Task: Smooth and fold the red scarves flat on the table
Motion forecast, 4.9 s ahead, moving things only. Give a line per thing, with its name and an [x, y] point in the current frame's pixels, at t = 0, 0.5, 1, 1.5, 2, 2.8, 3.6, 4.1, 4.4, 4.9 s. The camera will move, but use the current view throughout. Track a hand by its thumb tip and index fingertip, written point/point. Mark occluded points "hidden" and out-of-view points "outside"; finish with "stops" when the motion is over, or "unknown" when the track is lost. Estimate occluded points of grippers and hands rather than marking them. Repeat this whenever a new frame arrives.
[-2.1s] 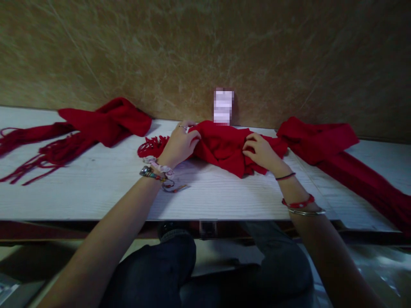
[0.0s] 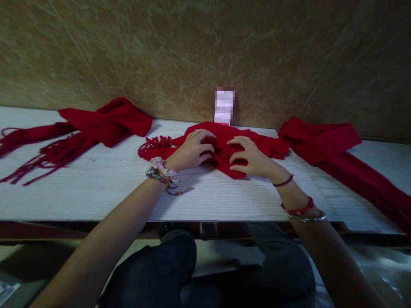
left hand: [212, 154]/[213, 155] [189, 127]/[188, 128] [209, 154]/[213, 146] [207, 148]/[206, 148] [198, 137]/[199, 139] [206, 156]/[213, 152] [208, 148]/[220, 138] [204, 137]/[207, 137] [201, 139]/[204, 137] [204, 141]/[207, 139]
right hand: [230, 168]/[230, 166] [265, 128]/[262, 132] [241, 149]/[241, 146] [230, 171]/[235, 162] [238, 152]/[244, 156] [231, 167]/[228, 163] [247, 145]/[249, 132] [253, 139]/[253, 142] [258, 139]/[261, 141] [253, 141]/[255, 140]

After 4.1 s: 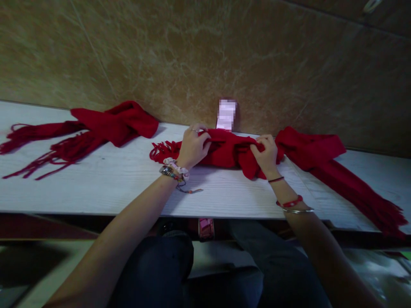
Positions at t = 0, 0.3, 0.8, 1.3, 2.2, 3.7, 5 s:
left hand: [209, 141]/[212, 141] [206, 143]/[208, 141] [208, 145]/[211, 143] [209, 145]/[212, 143] [203, 141]/[206, 140] [212, 142]/[212, 143] [221, 154]/[222, 153]
right hand: [253, 145]/[253, 148] [257, 145]/[260, 147] [252, 147]/[255, 146] [252, 147]/[254, 146] [252, 147]/[253, 147] [255, 144]/[257, 147] [243, 153]/[242, 155]

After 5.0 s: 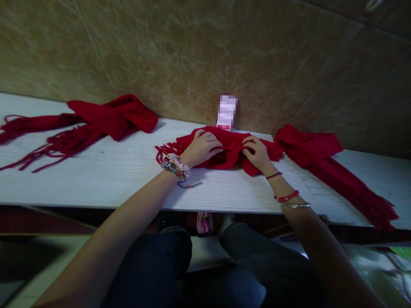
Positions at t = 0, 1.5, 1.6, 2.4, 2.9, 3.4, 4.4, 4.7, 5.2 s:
left hand: [221, 150]/[222, 148] [222, 146]/[219, 147] [221, 145]/[219, 147] [219, 149]/[222, 149] [223, 155]/[225, 152] [224, 156]/[224, 155] [221, 154]/[219, 152] [222, 151]/[219, 151] [215, 137]/[213, 140]
right hand: [243, 149]/[241, 151] [246, 144]/[246, 148] [246, 144]/[246, 147] [245, 145]/[244, 149] [236, 155]/[234, 153] [237, 166]/[237, 166] [235, 159]/[232, 155] [233, 157]/[231, 155] [244, 144]/[243, 148]

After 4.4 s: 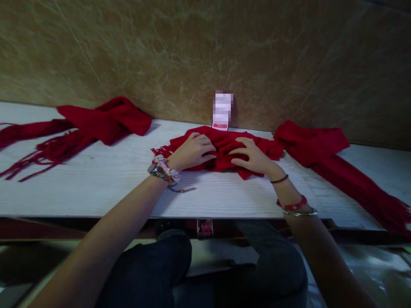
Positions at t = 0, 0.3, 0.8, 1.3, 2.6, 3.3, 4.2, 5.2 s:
left hand: [216, 156]/[215, 154] [216, 152]/[214, 152] [209, 139]/[208, 141] [213, 157]/[221, 151] [213, 149]/[215, 149] [199, 138]/[207, 136] [209, 141]/[210, 142] [189, 134]/[199, 131]
right hand: [231, 160]/[228, 156] [228, 159]/[227, 156] [240, 144]/[239, 148] [249, 149]/[241, 146] [232, 155]/[231, 156] [245, 141]/[242, 139] [233, 152]/[232, 155] [248, 141]/[245, 142]

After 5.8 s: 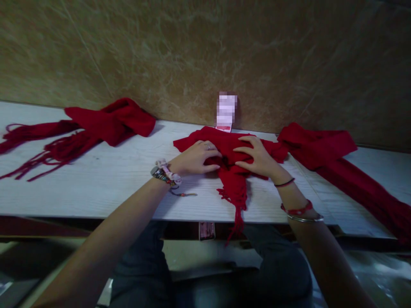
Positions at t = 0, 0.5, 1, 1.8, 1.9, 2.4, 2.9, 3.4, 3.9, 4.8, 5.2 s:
red fringed scarf: [227, 154] [227, 148] [226, 154] [230, 147] [229, 147] [229, 154] [224, 154] [227, 153] [227, 150] [225, 151] [227, 145]
left hand: [217, 165]/[221, 159] [197, 138]/[204, 136] [218, 169]/[221, 164] [196, 131]/[199, 132] [197, 134]/[200, 135] [216, 162]/[223, 158] [209, 164]/[217, 163] [211, 149]/[213, 150] [204, 142]/[210, 142] [207, 148]/[213, 145] [181, 128]/[184, 123]
right hand: [237, 161]/[233, 153] [251, 143]/[249, 145] [235, 170]/[231, 167] [257, 138]/[257, 139] [254, 141]/[253, 142] [240, 162]/[234, 162] [232, 164]/[229, 165] [245, 154]/[237, 152] [245, 148]/[244, 149] [237, 157]/[236, 158] [263, 136]/[262, 137]

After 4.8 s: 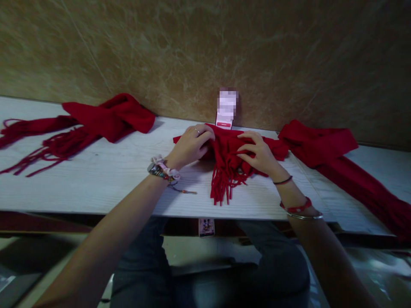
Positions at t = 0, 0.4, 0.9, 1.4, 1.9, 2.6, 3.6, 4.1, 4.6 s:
red fringed scarf: [226, 148] [228, 142] [232, 150] [228, 147] [228, 148] [230, 147] [211, 149] [201, 149] [197, 151]
left hand: [207, 145]/[214, 142] [182, 124]/[185, 119] [208, 144]/[217, 139] [202, 143]/[210, 130] [193, 141]/[200, 126] [208, 144]/[209, 125] [212, 160]/[221, 141] [203, 156]/[217, 134] [192, 159]/[200, 153]
right hand: [238, 154]/[237, 155] [264, 133]/[263, 135] [261, 142]/[248, 139] [246, 150]/[246, 142] [257, 140]/[258, 141] [254, 142]/[255, 141] [245, 157]/[244, 154] [226, 158]/[221, 146] [239, 153]/[233, 146]

